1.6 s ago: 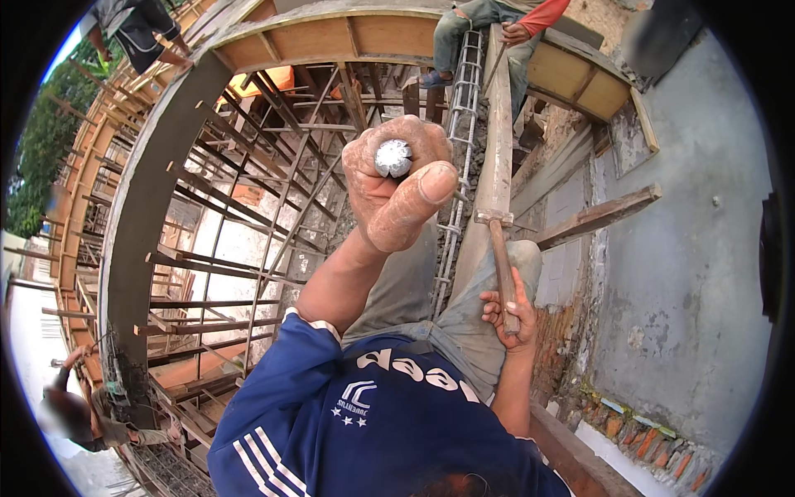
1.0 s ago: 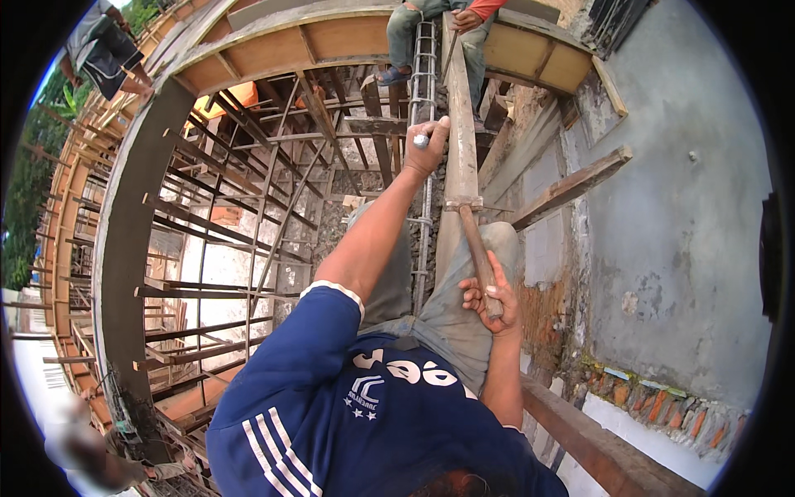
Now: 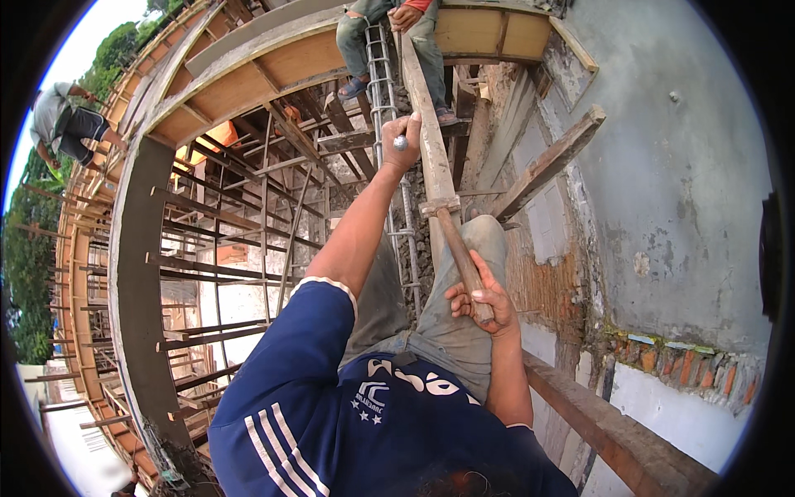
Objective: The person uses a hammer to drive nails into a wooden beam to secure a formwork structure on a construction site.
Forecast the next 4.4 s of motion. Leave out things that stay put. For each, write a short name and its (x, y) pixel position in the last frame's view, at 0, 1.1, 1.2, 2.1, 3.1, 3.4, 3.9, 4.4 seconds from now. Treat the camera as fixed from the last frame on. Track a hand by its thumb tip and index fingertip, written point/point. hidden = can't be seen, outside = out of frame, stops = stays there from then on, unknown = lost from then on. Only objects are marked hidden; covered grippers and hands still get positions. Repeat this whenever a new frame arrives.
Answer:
wooden-handled club hammer: (460, 253) (457, 258) (464, 257) (597, 186) (617, 203) (601, 253) (570, 269) (686, 341)
long steel chisel: (401, 142) (403, 145) (407, 144) (454, 124) (416, 136) (406, 88) (443, 137) (459, 162)
left hand: (416, 113)/(414, 133) (435, 136)/(418, 149) (439, 138)/(422, 150) (483, 119)/(459, 130) (439, 125)/(426, 145) (428, 74)/(418, 98) (474, 140)/(462, 143) (492, 163)/(474, 172)
right hand: (479, 294)/(472, 253) (453, 287)/(465, 250) (462, 301)/(479, 254) (571, 209)/(573, 195) (545, 253)/(554, 231) (547, 282)/(553, 267) (534, 294)/(542, 279) (682, 327)/(692, 307)

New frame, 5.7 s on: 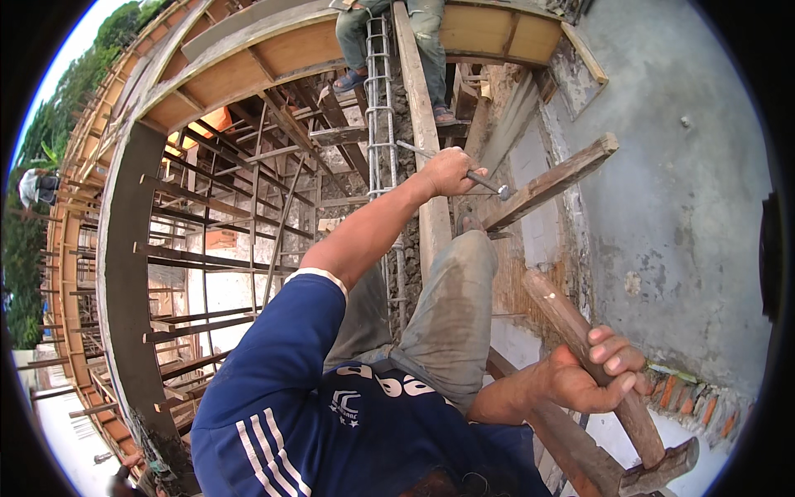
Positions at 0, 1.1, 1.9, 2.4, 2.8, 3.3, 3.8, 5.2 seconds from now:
wooden-handled club hammer: (615, 379) (681, 361) (640, 381) (638, 393) (545, 288) (511, 266) (510, 265) (517, 267)
long steel chisel: (455, 168) (454, 164) (446, 171) (440, 170) (435, 189) (441, 179) (446, 235) (392, 331)
left hand: (481, 172)/(463, 177) (487, 167)/(468, 174) (476, 172)/(462, 179) (473, 171)/(458, 176) (464, 199)/(444, 200) (470, 191)/(449, 190) (474, 252)/(449, 243) (405, 306)/(401, 291)
right hand: (636, 376)/(637, 367) (680, 347)/(686, 334) (654, 355)/(661, 360) (628, 351)/(640, 352) (505, 293)/(506, 298) (497, 266)/(500, 267) (498, 264)/(499, 265) (513, 255)/(514, 257)

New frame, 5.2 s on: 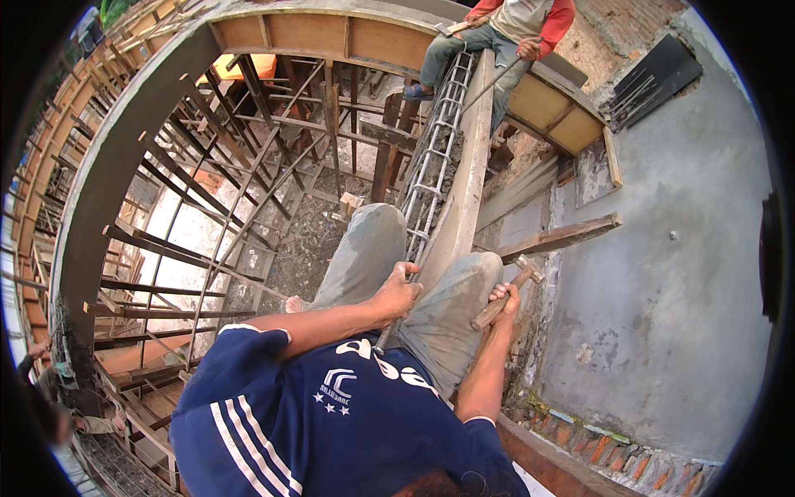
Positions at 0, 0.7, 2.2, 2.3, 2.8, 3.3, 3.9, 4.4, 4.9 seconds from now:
wooden-handled club hammer: (507, 293) (506, 292) (506, 297) (505, 296) (558, 301) (515, 292) (562, 246) (472, 242) (569, 226)
long steel chisel: (397, 306) (427, 211) (400, 267) (401, 258) (437, 200) (453, 185) (446, 199) (450, 190) (455, 208)
left hand: (421, 285)/(417, 273) (435, 190)/(439, 189) (411, 245)/(410, 232) (410, 236)/(411, 225) (436, 190)/(439, 189) (443, 172)/(448, 170) (444, 184)/(443, 185) (441, 175)/(443, 177) (454, 200)/(456, 198)
right hand: (508, 282)/(507, 285) (507, 283)/(506, 286) (508, 285)/(507, 289) (507, 284)/(506, 287) (525, 304)/(530, 300) (470, 280)/(490, 266) (527, 267)/(537, 237) (459, 253)/(468, 263) (537, 234)/(545, 213)

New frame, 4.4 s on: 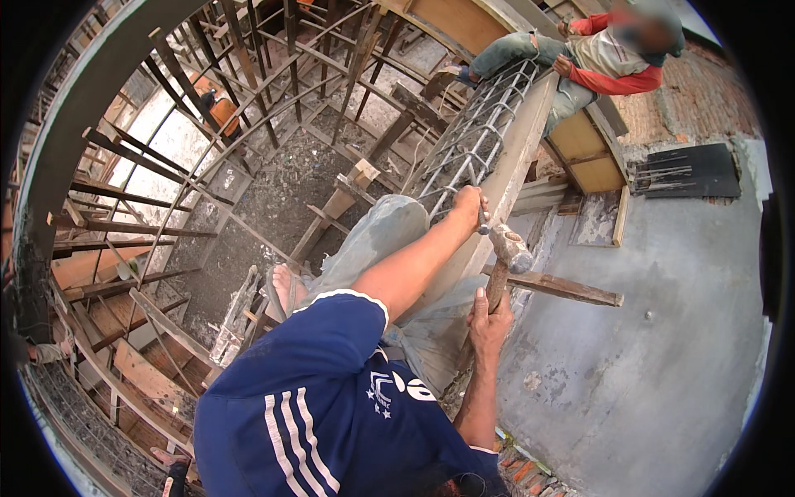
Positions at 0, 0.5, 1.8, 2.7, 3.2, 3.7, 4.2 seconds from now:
wooden-handled club hammer: (497, 283) (614, 354) (556, 389) (543, 252) (536, 222) (525, 278) (514, 319)
long steel chisel: (481, 209) (483, 232) (472, 164) (483, 171) (489, 170) (487, 182) (492, 170)
left hand: (478, 189)/(480, 192) (486, 224)/(488, 223) (493, 152)/(485, 165) (501, 174)/(485, 179) (504, 178)/(487, 183) (503, 179)/(483, 188) (518, 181)/(498, 182)
right hand: (482, 290)/(484, 299) (592, 352)/(597, 325) (541, 388)/(533, 380) (531, 247)/(532, 251) (549, 220)/(559, 219) (693, 227)/(690, 221) (495, 323)/(496, 327)

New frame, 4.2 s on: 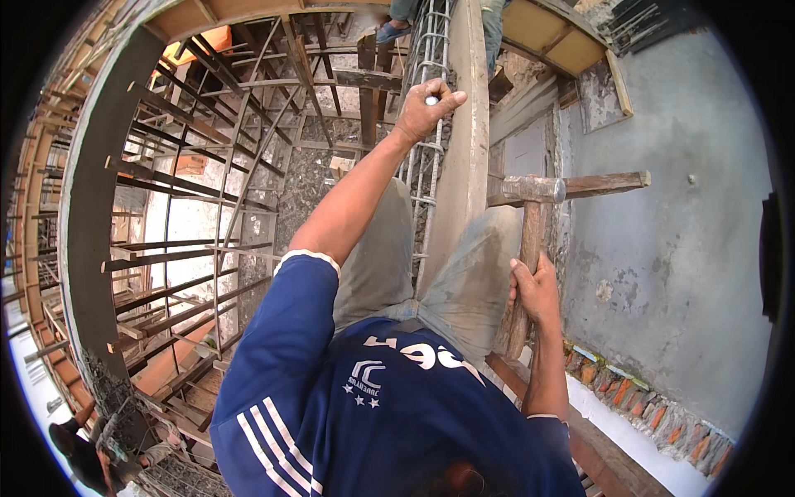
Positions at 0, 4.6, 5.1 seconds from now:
wooden-handled club hammer: (530, 246) (573, 159) (496, 159)
left hand: (463, 100)/(446, 111) (448, 110)/(437, 123) (462, 124)/(454, 128)
right hand: (511, 260)/(515, 262) (568, 166)/(570, 158) (508, 166)/(517, 159)

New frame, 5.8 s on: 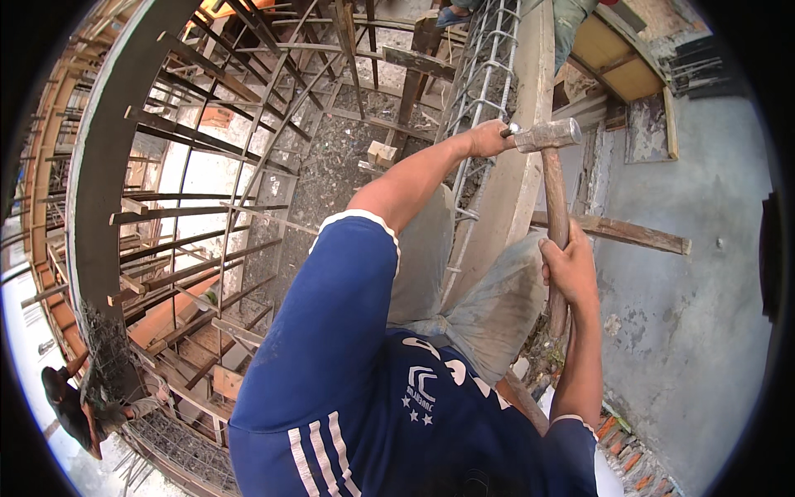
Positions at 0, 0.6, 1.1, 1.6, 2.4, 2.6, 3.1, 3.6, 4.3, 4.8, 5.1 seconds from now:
wooden-handled club hammer: (556, 211) (532, 282) (529, 279) (529, 281) (525, 283) (525, 283) (525, 276) (523, 270) stops
long steel chisel: (499, 135) (514, 89) (510, 96) (507, 103) (603, 159) (539, 167) (479, 285) (579, 137) (507, 177) (552, 138) (452, 252)
left hand: (524, 137)/(506, 138) (537, 71)/(524, 88) (523, 28)/(515, 39) (530, 86)/(513, 105) (640, 146)/(604, 168) (572, 157)/(548, 175) (506, 285)/(483, 287) (614, 123)/(584, 137) (500, 152)/(484, 172) (578, 149)/(549, 153) (490, 239)/(470, 248)
right hand: (549, 232)/(554, 225) (510, 307)/(515, 306) (511, 302)/(515, 301) (514, 290)/(515, 289) (514, 287)/(514, 285) (514, 286)/(515, 284) (514, 278)/(514, 278) (514, 269)/(513, 269) stops

